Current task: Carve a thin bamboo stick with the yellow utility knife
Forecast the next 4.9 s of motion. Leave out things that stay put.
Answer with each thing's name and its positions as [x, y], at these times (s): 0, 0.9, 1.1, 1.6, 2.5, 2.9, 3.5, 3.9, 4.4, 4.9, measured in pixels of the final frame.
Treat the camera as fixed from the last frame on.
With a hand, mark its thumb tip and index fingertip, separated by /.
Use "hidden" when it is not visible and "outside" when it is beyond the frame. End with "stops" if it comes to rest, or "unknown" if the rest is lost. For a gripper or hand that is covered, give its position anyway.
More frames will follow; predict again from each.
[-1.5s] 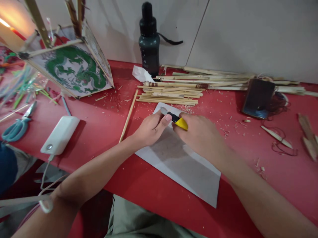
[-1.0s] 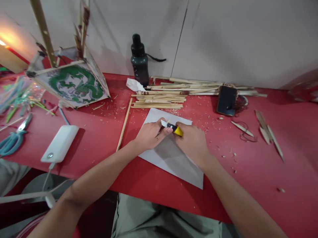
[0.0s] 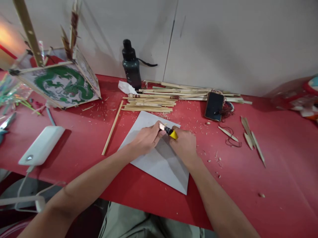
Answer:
right hand: [172, 134]/[172, 135] [172, 135]/[172, 135] [172, 135]/[172, 135] [170, 134]/[171, 135] [172, 135]/[172, 134] [169, 136]/[172, 135] [168, 136]/[170, 136] [170, 134]/[171, 134] [169, 133]/[171, 132] [163, 133]/[168, 129]

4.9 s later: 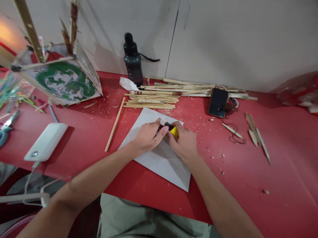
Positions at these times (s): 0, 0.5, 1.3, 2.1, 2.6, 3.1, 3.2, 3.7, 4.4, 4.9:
right hand: [166, 130]/[170, 126] [169, 129]/[170, 125] [170, 126]/[172, 132] [172, 125]/[173, 133] [172, 125]/[173, 134] [171, 126]/[173, 136] [171, 126]/[173, 135] [171, 125]/[175, 132] stops

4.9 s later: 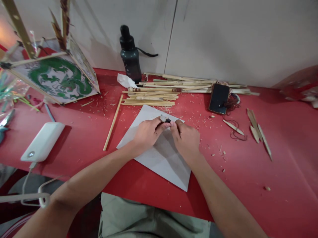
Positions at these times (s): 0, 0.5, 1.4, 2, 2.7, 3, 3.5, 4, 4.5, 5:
left hand: [169, 123]/[162, 127] [166, 120]/[159, 123] [170, 125]/[160, 123] [169, 125]/[163, 127] [169, 126]/[163, 124] [169, 125]/[163, 123] [169, 123]/[162, 126] [169, 126]/[160, 123] [168, 122]/[160, 127] [170, 126]/[160, 121]

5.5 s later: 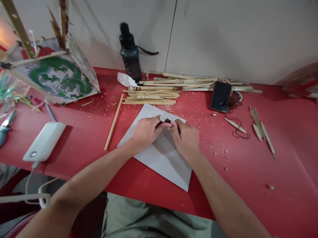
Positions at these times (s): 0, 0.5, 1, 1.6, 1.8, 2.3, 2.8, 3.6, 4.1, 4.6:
yellow utility knife: [171, 123] [172, 121] [171, 123] [171, 123] [172, 122] [179, 120] [174, 123] [180, 123] [177, 125] [176, 123]
left hand: [171, 124]/[160, 126] [168, 121]/[159, 127] [171, 124]/[161, 120] [170, 122]/[162, 122] [170, 122]/[162, 124] [162, 117]/[161, 119] [160, 117]/[164, 117] [163, 116]/[160, 121] [166, 117]/[165, 120] [165, 119]/[166, 126]
right hand: [170, 122]/[173, 130] [171, 120]/[173, 128] [171, 122]/[172, 130] [170, 122]/[173, 130] [170, 121]/[173, 129] [177, 119]/[176, 122] [168, 123]/[171, 122] [176, 123]/[175, 121] [174, 125]/[176, 128] [176, 123]/[176, 125]

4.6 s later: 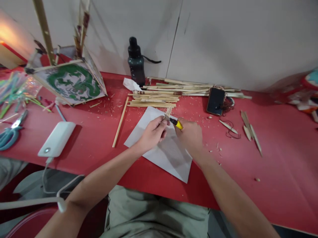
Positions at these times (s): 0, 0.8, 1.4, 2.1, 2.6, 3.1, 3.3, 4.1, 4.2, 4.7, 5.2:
yellow utility knife: [176, 124] [173, 134] [172, 134] [177, 153] [172, 114] [172, 116] [175, 110] [170, 116] [170, 116] [168, 119] [168, 119]
short thin bamboo piece: [167, 115] [159, 127] [151, 130] [162, 141] [176, 171] [155, 119] [153, 106] [157, 112] [157, 113] [158, 118] [159, 118]
left hand: [168, 120]/[169, 126] [163, 135]/[159, 151] [155, 138]/[153, 148] [167, 160]/[159, 184] [172, 173]/[165, 193] [161, 126]/[162, 121] [158, 114]/[158, 116] [158, 114]/[159, 118] [159, 115]/[159, 119] [168, 119]/[159, 122] [168, 118]/[158, 125]
right hand: [177, 124]/[177, 126] [170, 132]/[172, 136] [167, 134]/[174, 141] [170, 144]/[177, 157] [170, 117]/[171, 119] [169, 117]/[170, 121] [171, 111]/[172, 116] [169, 117]/[170, 119] [170, 118]/[170, 119] [169, 122]/[169, 121] [169, 121]/[169, 120]

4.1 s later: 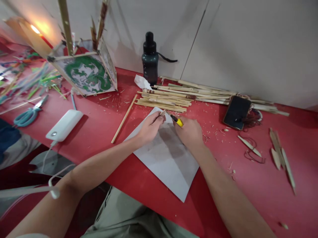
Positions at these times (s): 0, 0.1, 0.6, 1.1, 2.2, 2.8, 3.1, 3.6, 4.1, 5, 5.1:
left hand: [163, 116]/[163, 121] [164, 118]/[163, 122] [173, 123]/[162, 126] [173, 122]/[161, 128] [170, 117]/[160, 119] [170, 119]/[161, 118] [170, 120]/[161, 121] [172, 119]/[155, 124] [174, 122]/[161, 127] [170, 118]/[152, 123] [171, 118]/[153, 123]
right hand: [175, 122]/[176, 124] [176, 123]/[176, 125] [175, 127]/[175, 126] [175, 126]/[175, 125] [168, 122]/[179, 130] [169, 123]/[178, 130] [167, 122]/[178, 130] [167, 122]/[173, 123] [166, 125]/[177, 132] [167, 121]/[174, 125] [166, 121]/[174, 127]

